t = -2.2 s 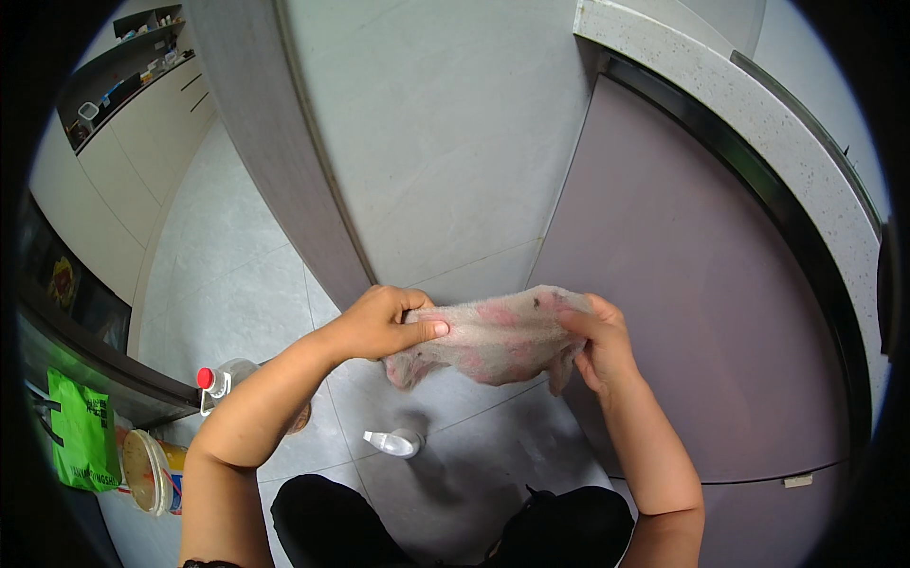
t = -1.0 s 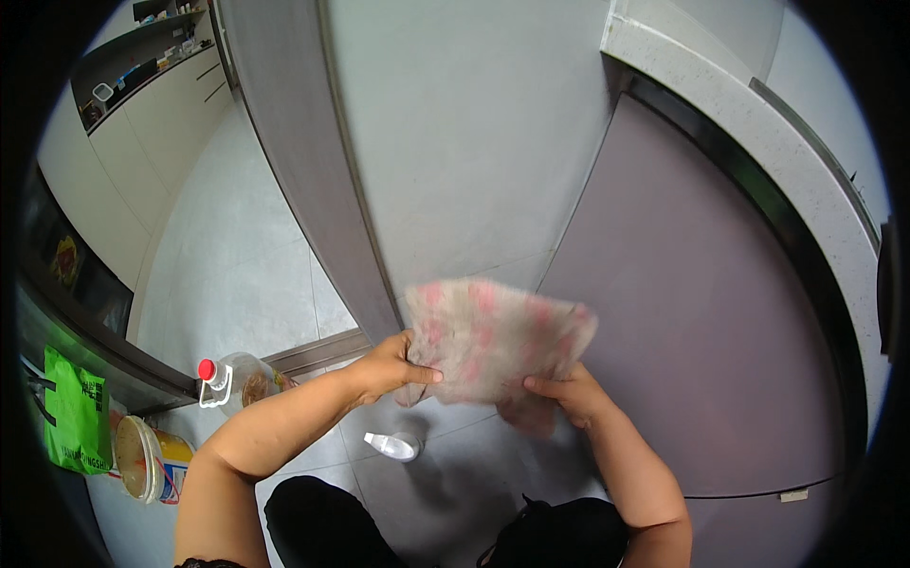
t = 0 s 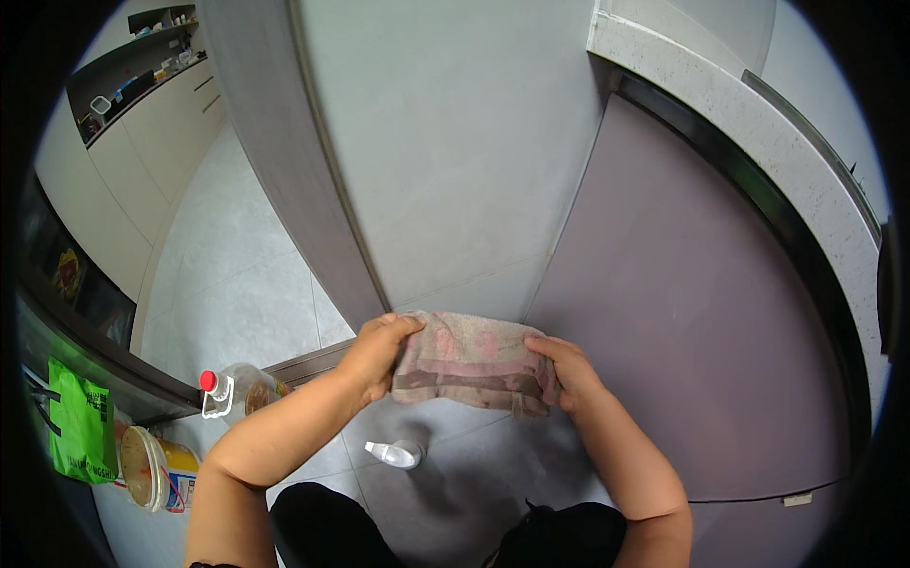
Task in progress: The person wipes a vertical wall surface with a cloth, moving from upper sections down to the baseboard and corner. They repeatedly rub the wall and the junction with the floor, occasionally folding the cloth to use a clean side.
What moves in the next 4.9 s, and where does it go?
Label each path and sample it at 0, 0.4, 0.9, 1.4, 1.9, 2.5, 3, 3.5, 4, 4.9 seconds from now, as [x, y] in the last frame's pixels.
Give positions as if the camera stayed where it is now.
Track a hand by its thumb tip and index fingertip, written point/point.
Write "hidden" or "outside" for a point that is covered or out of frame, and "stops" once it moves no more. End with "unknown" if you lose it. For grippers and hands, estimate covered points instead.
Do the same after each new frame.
gray and pink cloth: [473, 362] [482, 304] [449, 283] [420, 237] [454, 251] [450, 276] [475, 326] [441, 362] [426, 343] [483, 327]
left hand: [426, 322]/[431, 326] [450, 381]/[477, 343] [371, 302]/[383, 291] [367, 306]/[372, 309] [373, 287]/[377, 291] [378, 284]/[384, 282] [377, 277]/[384, 280] stops
right hand: [530, 338]/[520, 343] [509, 286]/[489, 270] [407, 298]/[411, 281] [376, 268]/[381, 244] [398, 271]/[425, 248] [405, 293]/[442, 271] [460, 322]/[478, 324] [413, 366]/[436, 354] [404, 348]/[413, 346] [479, 322]/[488, 320]

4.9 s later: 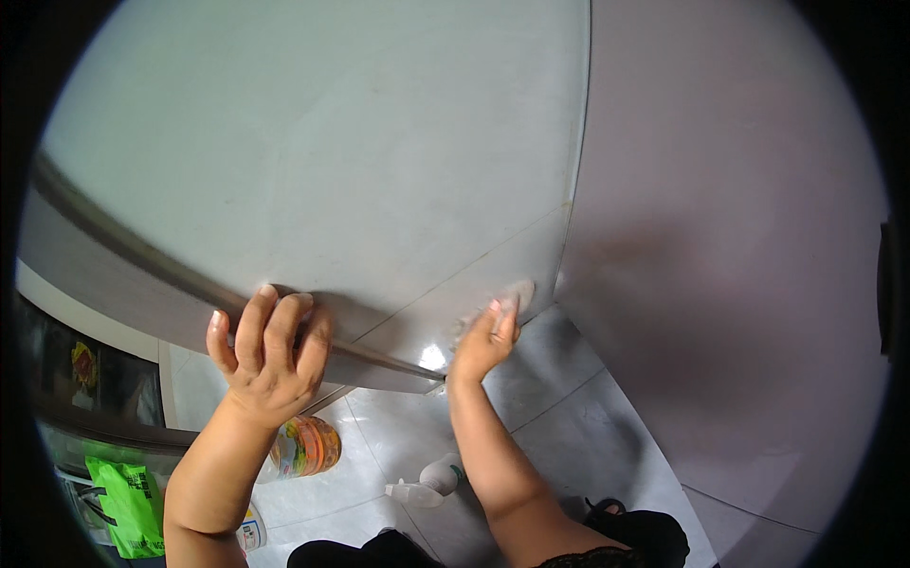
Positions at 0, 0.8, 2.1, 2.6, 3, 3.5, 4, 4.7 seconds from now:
gray and pink cloth: [500, 310] [502, 310] [519, 294] [495, 297] [481, 292] [525, 265] [485, 294] [493, 324]
left hand: [298, 314]/[314, 320] [298, 313]/[316, 317] [333, 307]/[348, 309] stops
right hand: [494, 305]/[506, 297] [495, 304]/[512, 299] [511, 281]/[531, 277] [494, 287]/[516, 280] [475, 286]/[497, 276] [501, 270]/[525, 259] [462, 302]/[487, 289] [502, 308]/[515, 308]

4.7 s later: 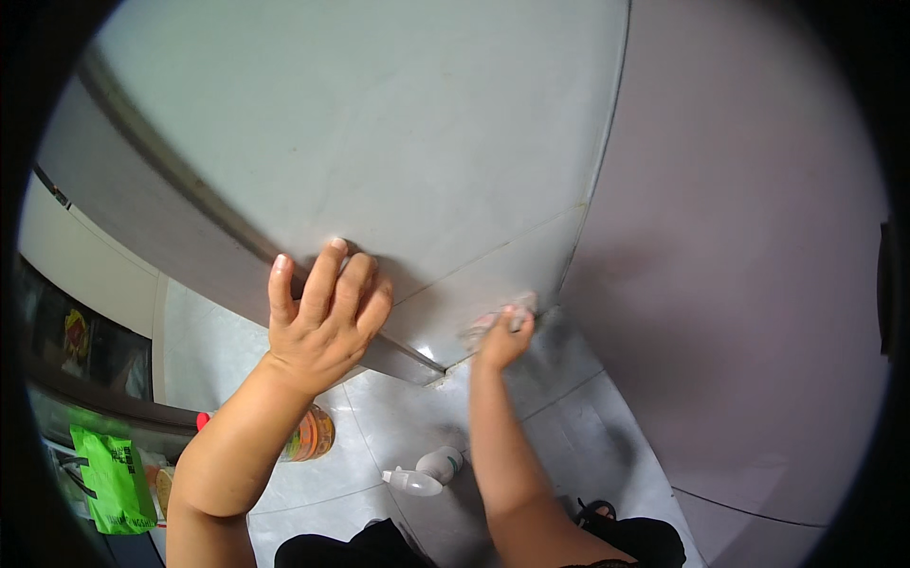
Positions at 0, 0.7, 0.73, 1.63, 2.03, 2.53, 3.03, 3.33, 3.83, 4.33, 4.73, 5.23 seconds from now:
gray and pink cloth: [499, 321] [488, 320] [493, 318] [474, 313] [482, 330] [490, 296] [492, 271] [539, 243] [461, 280] [469, 284] [509, 259] [514, 257]
right hand: [510, 305]/[521, 307] [490, 306]/[506, 304] [492, 304]/[507, 302] [485, 290]/[479, 302] [483, 302]/[482, 314] [479, 285]/[486, 291] [485, 272]/[498, 260] [527, 238]/[535, 231] [464, 277]/[470, 267] [461, 283]/[470, 276] [490, 252]/[511, 245] [497, 248]/[510, 250]

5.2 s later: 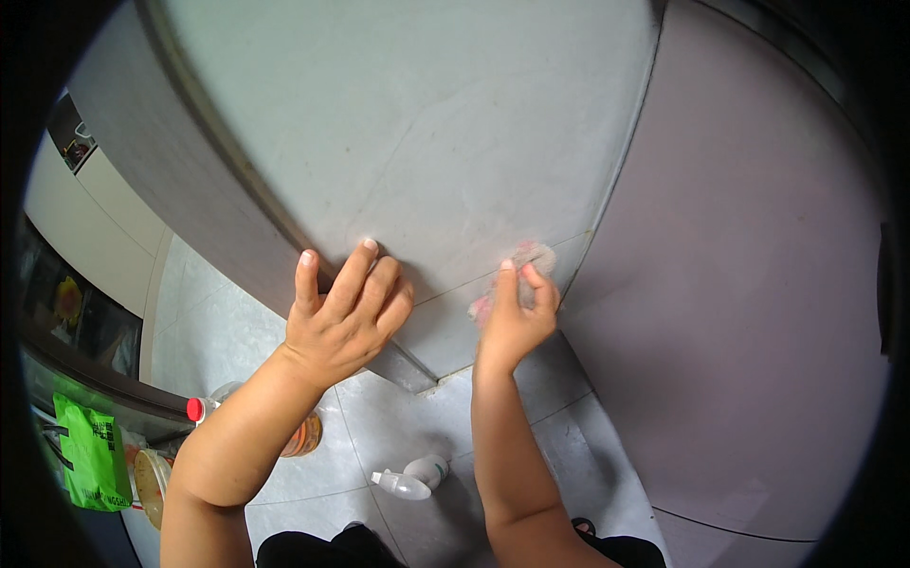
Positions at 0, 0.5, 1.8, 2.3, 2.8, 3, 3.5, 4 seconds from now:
gray and pink cloth: [518, 275] [510, 271] [525, 228] [498, 277] [465, 303] [476, 240] [474, 229] [461, 233]
left hand: [377, 281]/[393, 286] [380, 280]/[395, 288] [389, 287]/[394, 286] [390, 287]/[395, 289] [390, 301]/[390, 306] [394, 324]/[387, 322] [372, 324]/[374, 322] [374, 332]/[373, 330]
right hand: [503, 266]/[514, 269] [484, 268]/[494, 272] [495, 238]/[491, 232] [477, 270]/[475, 263] [452, 295]/[448, 291] [447, 251]/[438, 249] [439, 246]/[432, 245] [424, 257]/[418, 246]

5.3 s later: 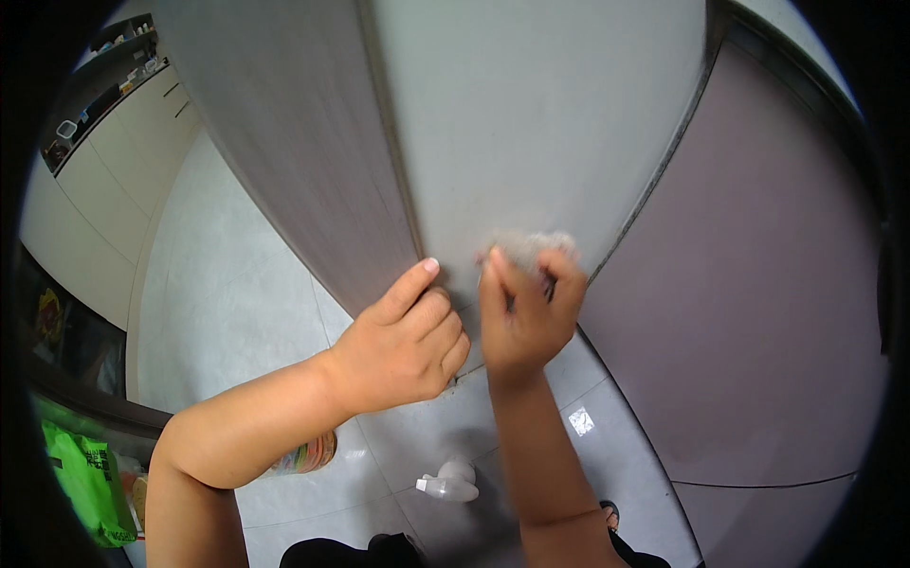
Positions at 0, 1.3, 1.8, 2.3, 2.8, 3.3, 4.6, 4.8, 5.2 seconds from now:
gray and pink cloth: [528, 257] [535, 246] [510, 280] [509, 201] [513, 201] [491, 85] [427, 302] [419, 307] [410, 270]
left hand: [437, 337]/[435, 334] [437, 336]/[433, 335] [419, 342]/[424, 327] [414, 319]/[417, 309] [421, 323]/[420, 321] [419, 334]/[416, 330] [395, 406]/[385, 413] [388, 419]/[379, 428] [387, 408]/[378, 420]
right hand: [486, 266]/[493, 259] [491, 245]/[497, 241] [470, 275]/[474, 271] [451, 215]/[448, 201] [461, 225]/[453, 213] [429, 129]/[410, 108] [390, 328]/[379, 331] [391, 332]/[377, 327] [375, 304]/[358, 301]

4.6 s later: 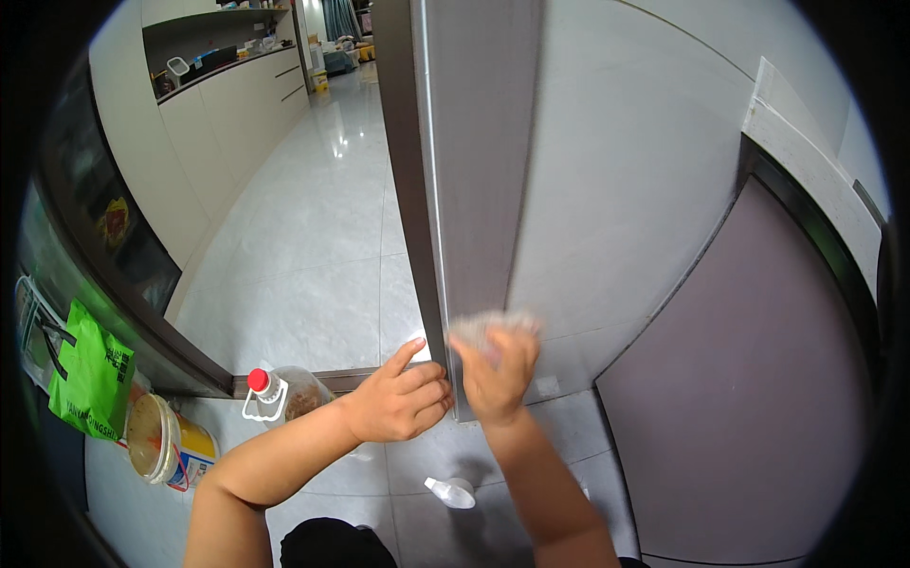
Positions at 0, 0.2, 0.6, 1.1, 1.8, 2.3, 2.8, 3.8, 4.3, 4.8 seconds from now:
gray and pink cloth: [493, 332] [488, 333] [492, 306] [506, 225] [470, 395] [516, 391] [509, 395] [562, 361] [573, 340] [571, 338]
left hand: [444, 401]/[436, 403] [433, 410]/[425, 415] [435, 403]/[427, 409] [425, 367]/[420, 365] [453, 335]/[441, 327] [452, 334]/[442, 329] [444, 330]/[440, 326] [482, 361]/[489, 358] stops
right hand: [460, 343]/[455, 342] [462, 345]/[455, 338] [460, 322]/[453, 316] [472, 264]/[468, 255] [444, 408]/[448, 404] [503, 391]/[507, 385] [495, 393]/[502, 386] [554, 357]/[566, 347] [559, 333]/[569, 329] [557, 329]/[569, 327]

